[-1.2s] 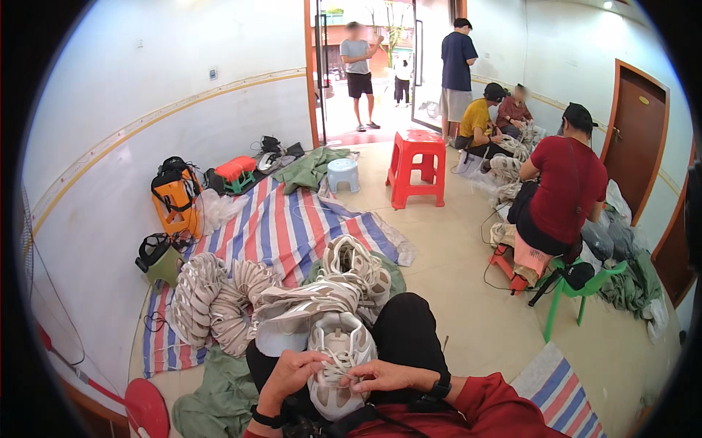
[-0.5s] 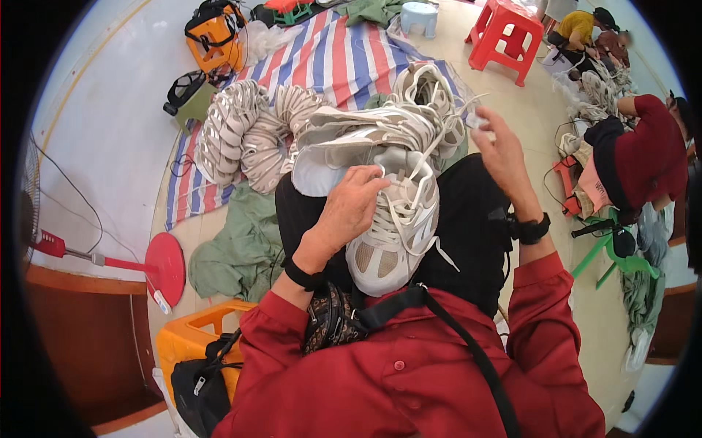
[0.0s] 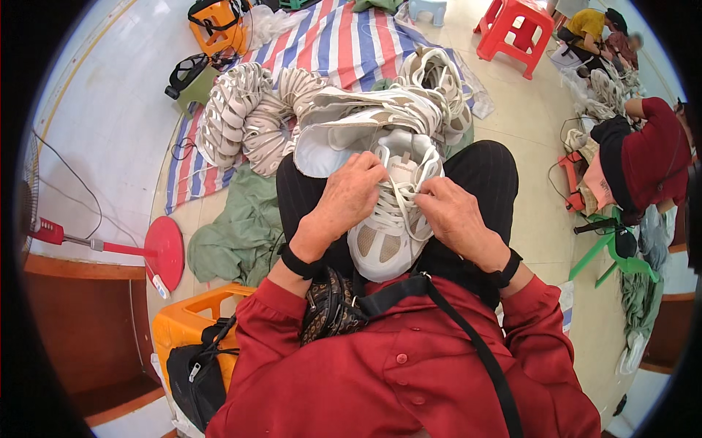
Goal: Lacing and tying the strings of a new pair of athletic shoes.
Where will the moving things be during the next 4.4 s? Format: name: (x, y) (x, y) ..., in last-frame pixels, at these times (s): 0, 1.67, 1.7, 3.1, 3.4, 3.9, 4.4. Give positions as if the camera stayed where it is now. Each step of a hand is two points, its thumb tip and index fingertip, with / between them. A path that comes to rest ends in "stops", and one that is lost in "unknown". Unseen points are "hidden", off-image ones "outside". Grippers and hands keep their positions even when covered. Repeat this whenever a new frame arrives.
white shoelace: (397, 199) (374, 209) (372, 209) (411, 198) (396, 201) (419, 184) (425, 183)
left hand: (372, 186)/(381, 178) (368, 227)/(368, 218) (367, 229)/(369, 218) (380, 183)/(388, 172) (373, 180)/(386, 172) (361, 185)/(372, 171) (363, 187)/(372, 173)
right hand: (429, 209)/(420, 199) (388, 195)/(382, 183) (381, 201)/(374, 190) (511, 172)/(514, 170) (417, 223)/(416, 219) (383, 196)/(383, 187) (376, 191)/(377, 185)

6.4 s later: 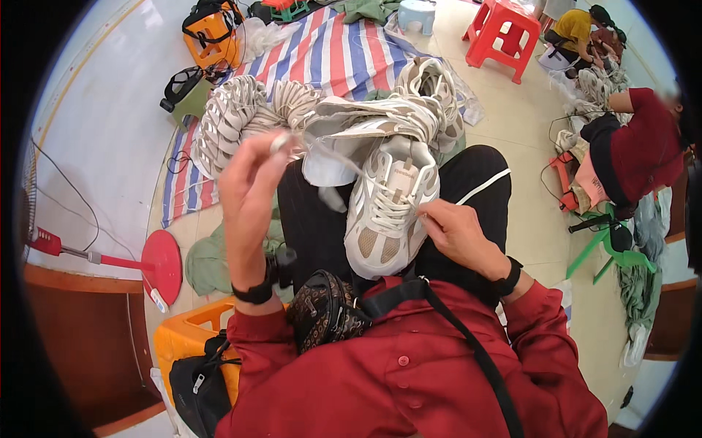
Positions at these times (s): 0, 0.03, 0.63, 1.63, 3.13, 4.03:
white shoelace: (389, 203) (387, 203) (395, 206) (399, 189) (404, 209) (400, 216)
left hand: (277, 159)/(278, 144) (275, 143)/(272, 126) (375, 200)/(387, 187) (379, 201)/(387, 189) (387, 205)/(387, 203) (390, 220)/(389, 219)
right hand: (426, 221)/(423, 212) (423, 219)/(422, 210) (454, 168)/(452, 165) (418, 203)/(419, 199) (508, 215)/(509, 199) (435, 215)/(432, 204)

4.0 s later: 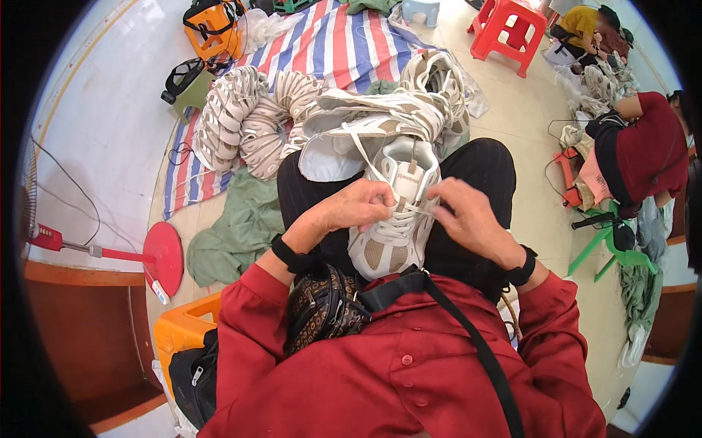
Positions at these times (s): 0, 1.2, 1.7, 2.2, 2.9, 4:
left hand: (390, 215)/(389, 213) (302, 277)/(282, 276) (162, 179)/(160, 164) (370, 234)/(383, 223) (375, 234)/(388, 224) (349, 206)/(361, 188)
right hand: (436, 210)/(434, 199) (421, 191)/(420, 187) (411, 206)/(413, 201) (412, 215)/(416, 213) (412, 215)/(408, 203) (460, 215)/(454, 198)

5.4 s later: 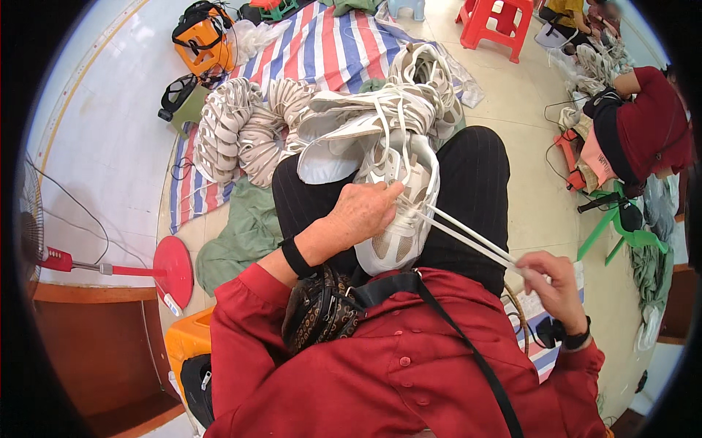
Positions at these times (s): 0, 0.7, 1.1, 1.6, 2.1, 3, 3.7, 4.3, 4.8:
white shoelace: (415, 208) (415, 211) (409, 207) (412, 205) (398, 206) (393, 203) (398, 202) (398, 202) (393, 207)
left hand: (393, 208)/(393, 196) (392, 204)/(391, 200) (390, 199)/(388, 194) (400, 215)/(398, 209) (219, 283)/(218, 275) (333, 186)/(341, 173) (356, 189)/(358, 174) (382, 147)/(376, 140) (380, 149)/(377, 155)
right hand: (524, 273)/(521, 266) (564, 319)/(566, 309) (603, 220)/(598, 223) (434, 184)/(430, 171) (418, 199)/(422, 195) (421, 218)/(413, 205) (439, 180)/(438, 166) (438, 195)/(441, 167) (430, 205)/(431, 192)

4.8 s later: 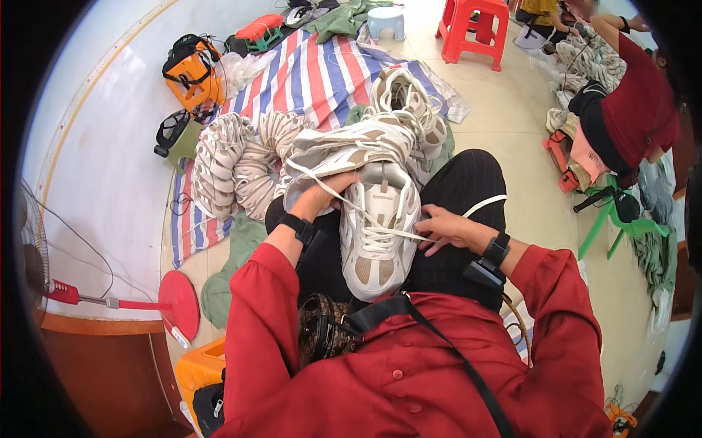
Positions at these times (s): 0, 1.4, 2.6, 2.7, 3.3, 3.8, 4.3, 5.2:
white and beige sneaker upper: (378, 232) (413, 204) (391, 211) (390, 210) (388, 212) (402, 204) stops
white shoelace: (378, 234) (424, 189) (424, 189) (424, 189) (424, 189) (411, 183) stops
left hand: (363, 178)/(361, 184) (370, 163)/(364, 169) (367, 162)/(367, 161) (364, 167)/(364, 160) (323, 196)/(328, 190) (346, 171)/(361, 149) (366, 174)/(377, 163) (291, 212)/(298, 194)
right hand: (415, 228)/(417, 214) (440, 158)/(436, 156) (396, 151)/(391, 145) (393, 148)/(390, 145) (404, 155)/(395, 149) (411, 141)/(403, 149) (418, 140)/(408, 144) (420, 143)/(411, 146)

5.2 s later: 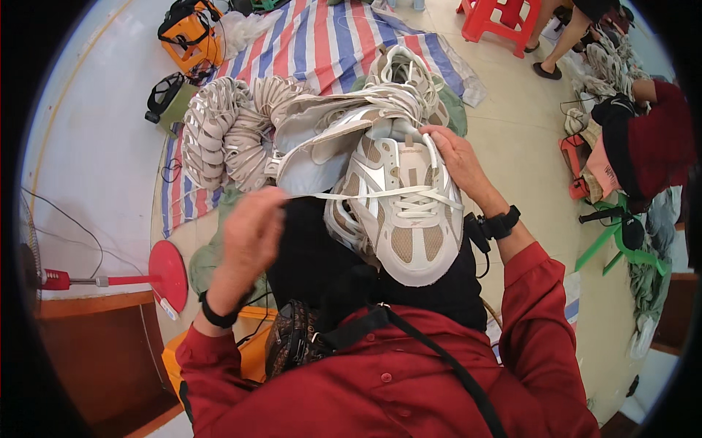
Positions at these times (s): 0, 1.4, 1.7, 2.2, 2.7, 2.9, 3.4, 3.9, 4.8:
left hand: (275, 213)/(282, 194) (367, 195)/(368, 187) (353, 187)/(356, 180) (310, 206)/(321, 191) (319, 207)/(326, 191) (362, 211)/(374, 179) (372, 203)/(374, 187) (354, 172)/(353, 168) (315, 194)/(317, 188)
right hand: (433, 136)/(421, 137) (441, 201)/(440, 189) (444, 189)/(439, 180) (461, 178)/(454, 167) (475, 187)/(472, 180) (480, 216)/(482, 217) (533, 189)/(533, 176) (436, 195)/(437, 185) (448, 178)/(451, 171)

